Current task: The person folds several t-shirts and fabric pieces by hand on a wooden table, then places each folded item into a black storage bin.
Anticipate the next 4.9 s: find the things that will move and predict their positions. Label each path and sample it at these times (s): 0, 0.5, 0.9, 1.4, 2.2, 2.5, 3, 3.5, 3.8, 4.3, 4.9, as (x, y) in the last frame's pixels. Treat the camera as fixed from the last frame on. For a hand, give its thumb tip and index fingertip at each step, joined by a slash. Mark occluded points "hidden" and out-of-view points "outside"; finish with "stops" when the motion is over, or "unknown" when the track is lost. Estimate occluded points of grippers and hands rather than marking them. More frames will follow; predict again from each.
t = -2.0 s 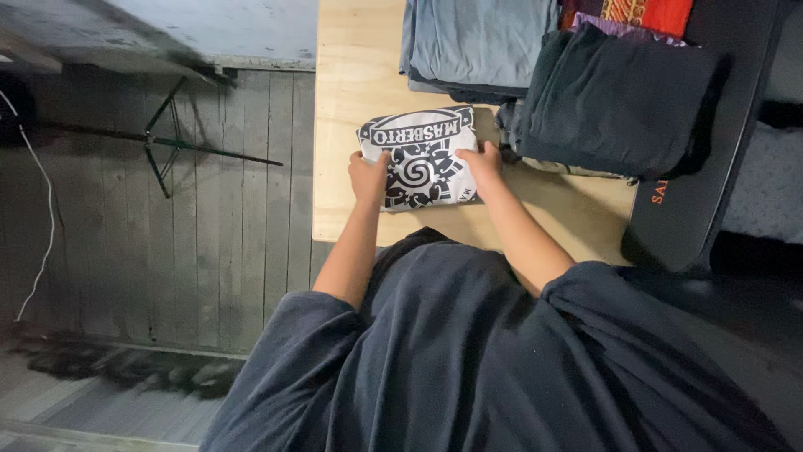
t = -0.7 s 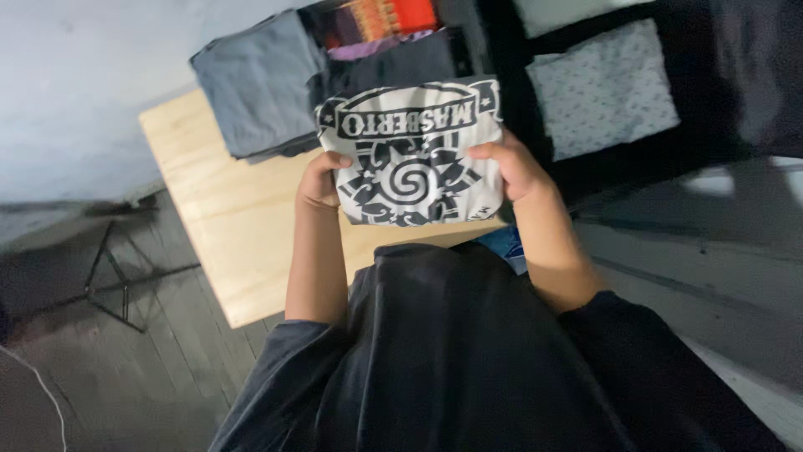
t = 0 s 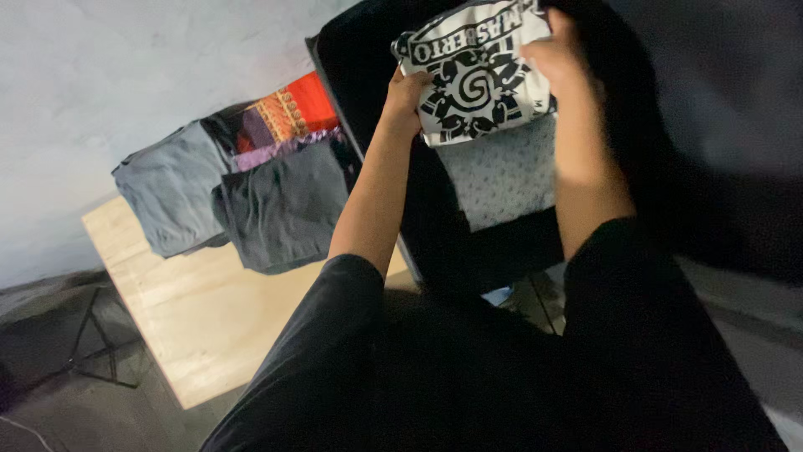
white t-shirt with black print: (474, 73) (481, 53) (475, 58) (473, 64) (464, 146) (464, 146) (464, 146) (464, 146) (464, 146) (464, 146) hidden
blue-grey t-shirt: (173, 188) (173, 188) (173, 188) (173, 188) (173, 188) (173, 188) (173, 188) (209, 235) (207, 292) (240, 337) (233, 344)
left hand: (429, 79)/(423, 60) (461, 61)/(448, 30) (470, 70)/(454, 40) (463, 81)/(435, 63) (287, 246)/(285, 234) (235, 285)/(237, 275) (206, 272)/(216, 270) (185, 285)/(181, 290) (192, 337)/(191, 322) (234, 381)/(234, 377) (197, 356)/(193, 349)
right hand: (526, 53)/(532, 18) (476, 49)/(477, 15) (471, 55)/(482, 24) (483, 53)/(498, 23) (301, 241)/(297, 228) (258, 302)/(252, 293) (267, 252)/(273, 248) (269, 237)/(277, 240) (265, 304)/(272, 291) (301, 335)/(306, 326) (276, 306)/(278, 297)

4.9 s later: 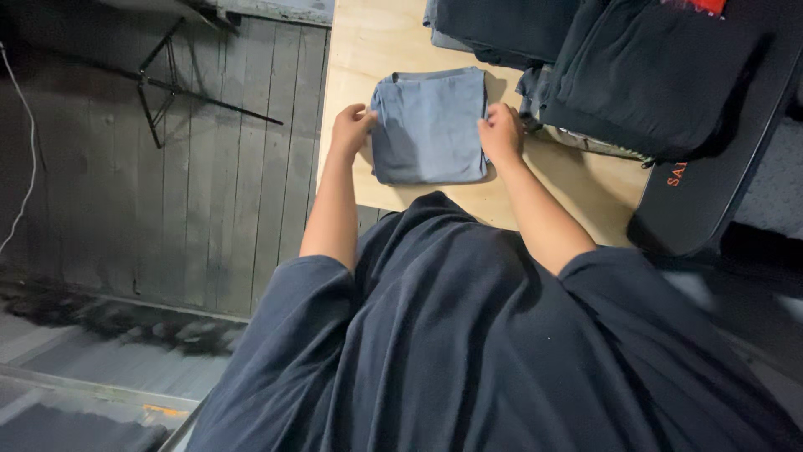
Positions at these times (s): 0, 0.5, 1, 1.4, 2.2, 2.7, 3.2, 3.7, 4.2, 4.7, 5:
left hand: (372, 117)/(364, 109) (371, 107)/(365, 110) (376, 95)/(369, 90) (429, 129)/(435, 106) (429, 118)/(427, 87) (373, 121)/(349, 99) (374, 173)/(363, 153) (380, 164)/(373, 167) (379, 161)/(370, 158) stops
right hand: (482, 121)/(490, 113) (488, 101)/(493, 103) (490, 99)/(494, 98) (439, 150)/(441, 122) (434, 136)/(436, 98) (468, 117)/(493, 84) (483, 166)/(498, 138) (494, 160)/(501, 161) (494, 159)/(500, 158) (469, 162)/(480, 159) (470, 156)/(478, 157)

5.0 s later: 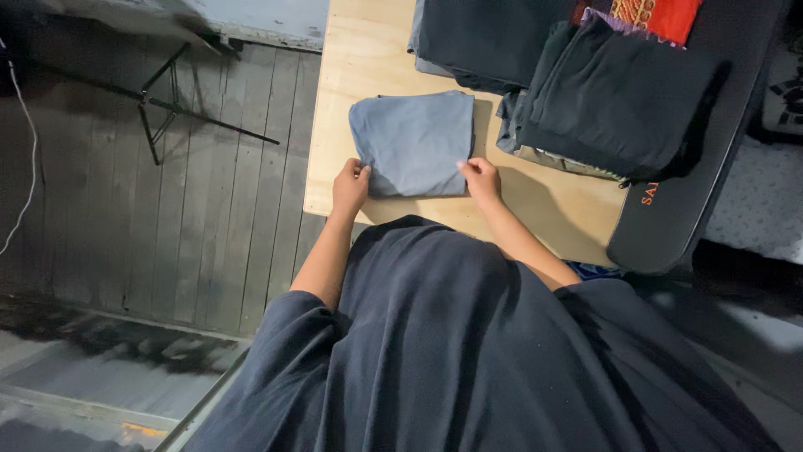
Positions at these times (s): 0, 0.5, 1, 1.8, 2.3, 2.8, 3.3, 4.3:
blue-grey t-shirt: (414, 144) (413, 140) (414, 143) (414, 143) (414, 143) (410, 149) (427, 154) (714, 131)
left hand: (368, 168)/(360, 165) (365, 161)/(358, 159) (367, 172)/(359, 171) (375, 158)/(359, 133) (393, 134)/(381, 106) (382, 124)/(377, 121) (386, 136)/(384, 124) (721, 76)/(731, 71)
right hand: (458, 166)/(466, 167) (468, 161)/(471, 163) (462, 170)/(471, 170) (454, 169)/(470, 135) (433, 144)/(443, 109) (440, 128)/(445, 117) (472, 149)/(472, 129) outside

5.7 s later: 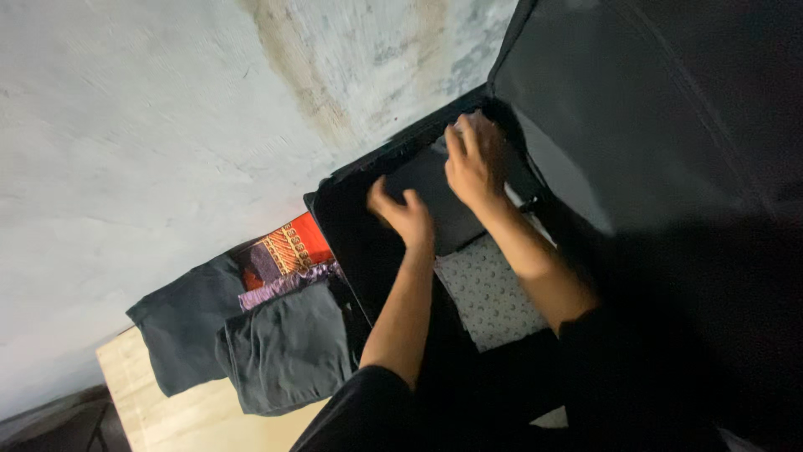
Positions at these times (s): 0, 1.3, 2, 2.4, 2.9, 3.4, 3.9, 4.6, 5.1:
blue-grey t-shirt: (442, 191) (482, 195) (482, 195) (482, 195) (482, 195) (482, 195) hidden hidden hidden
black t-shirt: (188, 324) (188, 324) (188, 324) (188, 324) (213, 357) (195, 413) outside outside outside
left hand: (408, 192)/(382, 179) (362, 314)/(359, 303) (217, 425)/(210, 417) (168, 435)/(179, 421) (149, 451)/outside outside outside outside outside
right hand: (454, 152)/(453, 131) (406, 238)/(412, 221) outside outside (234, 412)/(246, 402) (232, 434)/(245, 417) outside outside/(276, 448) (235, 441)/(234, 436)

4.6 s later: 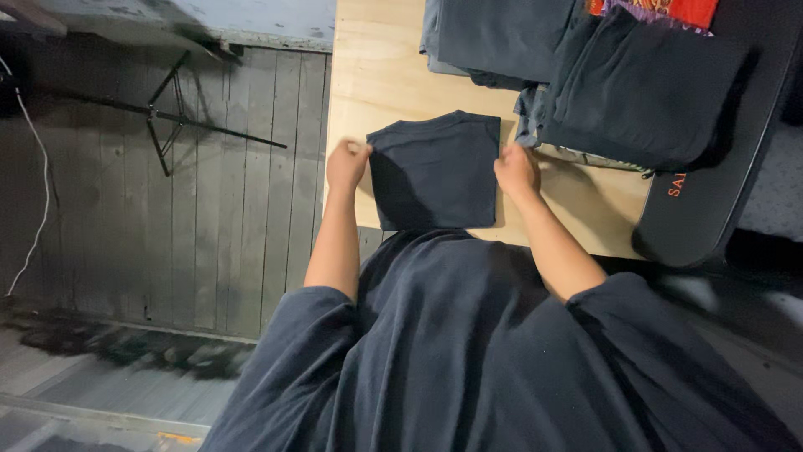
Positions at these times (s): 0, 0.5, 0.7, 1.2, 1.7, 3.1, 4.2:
black t-shirt: (434, 171) (427, 174) (429, 174) (429, 174) (433, 173) (419, 145) (426, 149)
left hand: (370, 150)/(358, 148) (367, 136)/(361, 133) (382, 134)/(378, 121) (397, 163)/(380, 136) (391, 151)/(384, 151) (378, 165)/(363, 165) (373, 190)/(365, 192)
right hand: (499, 162)/(505, 154) (484, 120)/(484, 115) (466, 134)/(466, 114) (460, 158)/(474, 125) (467, 145)/(468, 138) (462, 162)/(478, 159) (480, 179)/(486, 173)

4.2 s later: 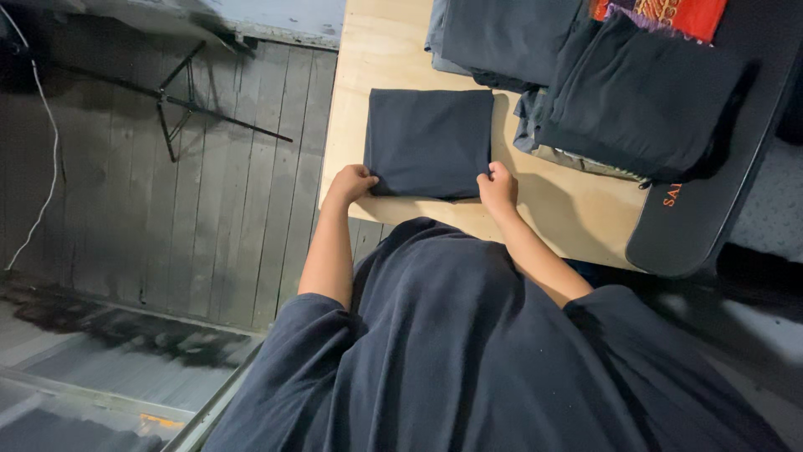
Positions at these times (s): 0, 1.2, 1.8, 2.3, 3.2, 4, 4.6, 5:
black t-shirt: (429, 143) (443, 141) (443, 141) (446, 146) (521, 122) outside outside outside
left hand: (375, 182)/(367, 183) (448, 133)/(448, 101) (423, 112)/(408, 86) (411, 110)/(406, 105) (469, 84)/(480, 84) outside outside outside
right hand: (482, 177)/(488, 171) (442, 146)/(450, 111) (478, 123)/(505, 91) (476, 124)/(493, 116) (571, 126)/(569, 124) outside outside outside

